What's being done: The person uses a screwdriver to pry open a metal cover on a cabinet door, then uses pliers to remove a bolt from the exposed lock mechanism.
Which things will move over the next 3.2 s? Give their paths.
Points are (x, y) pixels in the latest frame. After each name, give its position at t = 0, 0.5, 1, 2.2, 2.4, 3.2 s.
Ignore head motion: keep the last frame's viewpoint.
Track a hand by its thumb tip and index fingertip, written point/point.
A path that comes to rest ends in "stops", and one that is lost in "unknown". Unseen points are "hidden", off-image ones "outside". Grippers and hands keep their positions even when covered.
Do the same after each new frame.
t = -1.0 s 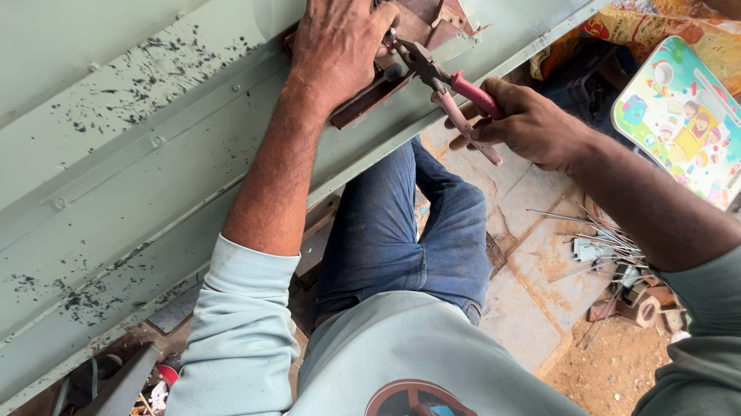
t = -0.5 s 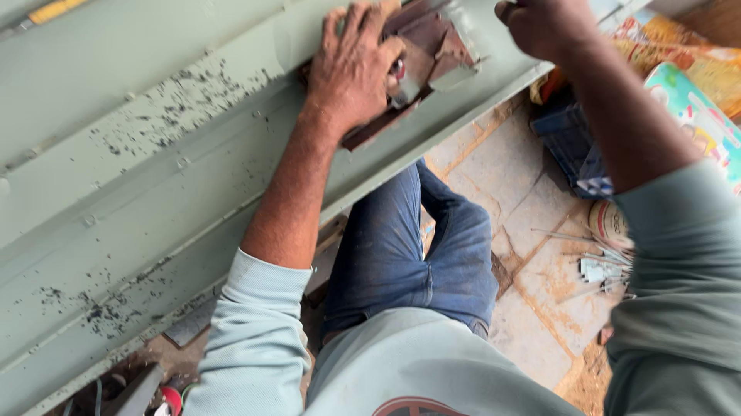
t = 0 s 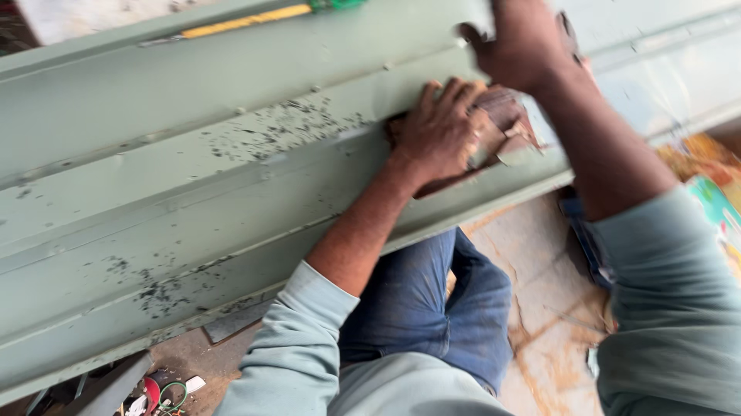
pink-handled pliers: (571, 42) (606, 98) stops
yellow screwdriver with green handle: (262, 17) (283, 21) (492, 14) (600, 216) (587, 216) (544, 218)
left hand: (468, 145)/(474, 120) (469, 146)/(474, 123) (454, 139)/(457, 116) (470, 136)/(478, 119) stops
right hand: (467, 37)/(475, 1) (351, 27)/outside (452, 64)/(450, 49) (618, 281)/(611, 251) (613, 275)/(599, 251) (575, 283)/(557, 266)

